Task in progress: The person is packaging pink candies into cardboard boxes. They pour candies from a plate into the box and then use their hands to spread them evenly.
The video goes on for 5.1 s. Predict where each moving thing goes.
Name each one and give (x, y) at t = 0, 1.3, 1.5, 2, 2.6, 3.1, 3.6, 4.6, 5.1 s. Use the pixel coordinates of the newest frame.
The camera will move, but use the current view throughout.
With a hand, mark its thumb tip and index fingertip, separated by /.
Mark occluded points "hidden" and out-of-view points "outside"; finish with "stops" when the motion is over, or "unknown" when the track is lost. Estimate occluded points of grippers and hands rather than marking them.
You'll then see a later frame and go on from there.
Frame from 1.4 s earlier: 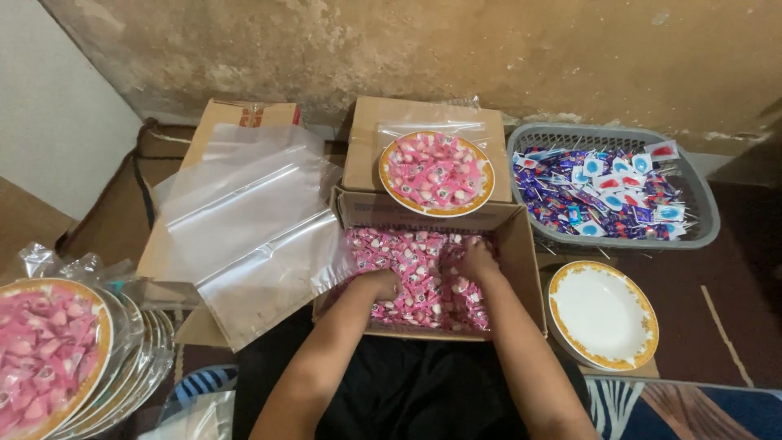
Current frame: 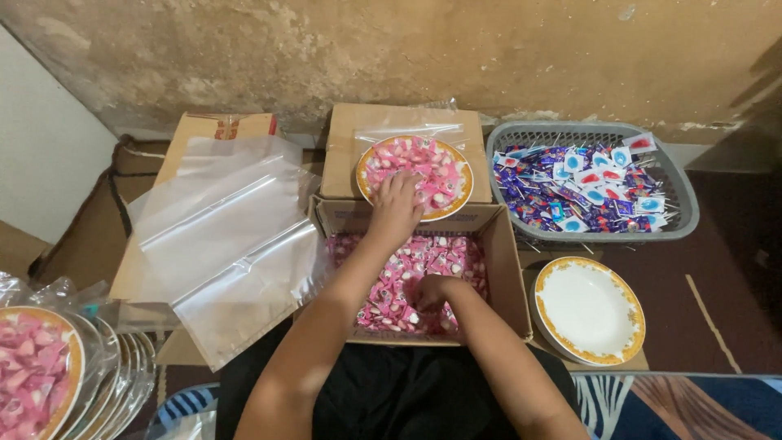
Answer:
handful of pink wrapped candies: hidden hidden (430, 272) (408, 264) (412, 204) (416, 193) hidden hidden hidden
handful of pink wrapped candies: hidden hidden hidden hidden hidden hidden (374, 274) (424, 189) (411, 179)
left hand: (422, 207)/(422, 178) (416, 269)/(419, 263) (378, 322)/(374, 301) (379, 302)/(381, 294) (384, 304)/(383, 298) (379, 303)/(379, 297) (377, 284)/(375, 268) (432, 203)/(439, 190) (431, 197)/(427, 185)
right hand: (420, 313)/(420, 309) (426, 297)/(426, 293) (428, 290)/(426, 285) (412, 274)/(404, 270) (408, 221)/(403, 204) (390, 227)/(397, 201) (417, 332)/(410, 317) (405, 299)/(408, 290) (410, 298)/(408, 291)

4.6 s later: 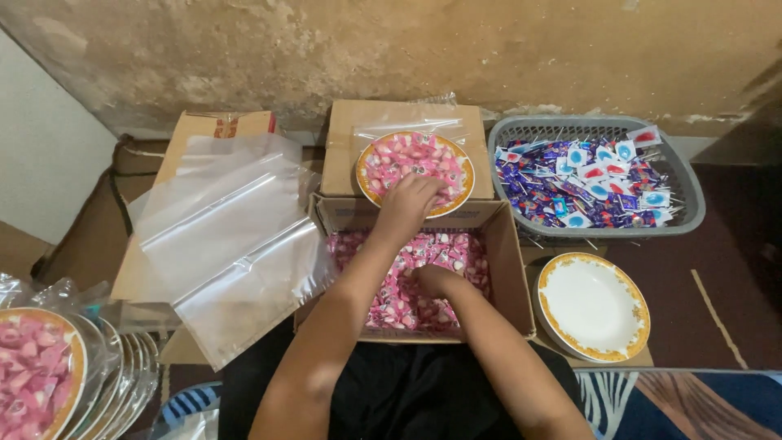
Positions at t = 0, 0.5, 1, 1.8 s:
handful of pink wrapped candies: (430, 185) (417, 174) hidden hidden
left hand: (438, 198)/(445, 185) (437, 192)/(433, 180) (362, 189)/(354, 170) (398, 278)/(392, 266)
right hand: (410, 295)/(413, 286) (416, 294)/(413, 287) (393, 237)/(385, 221) (400, 285)/(412, 272)

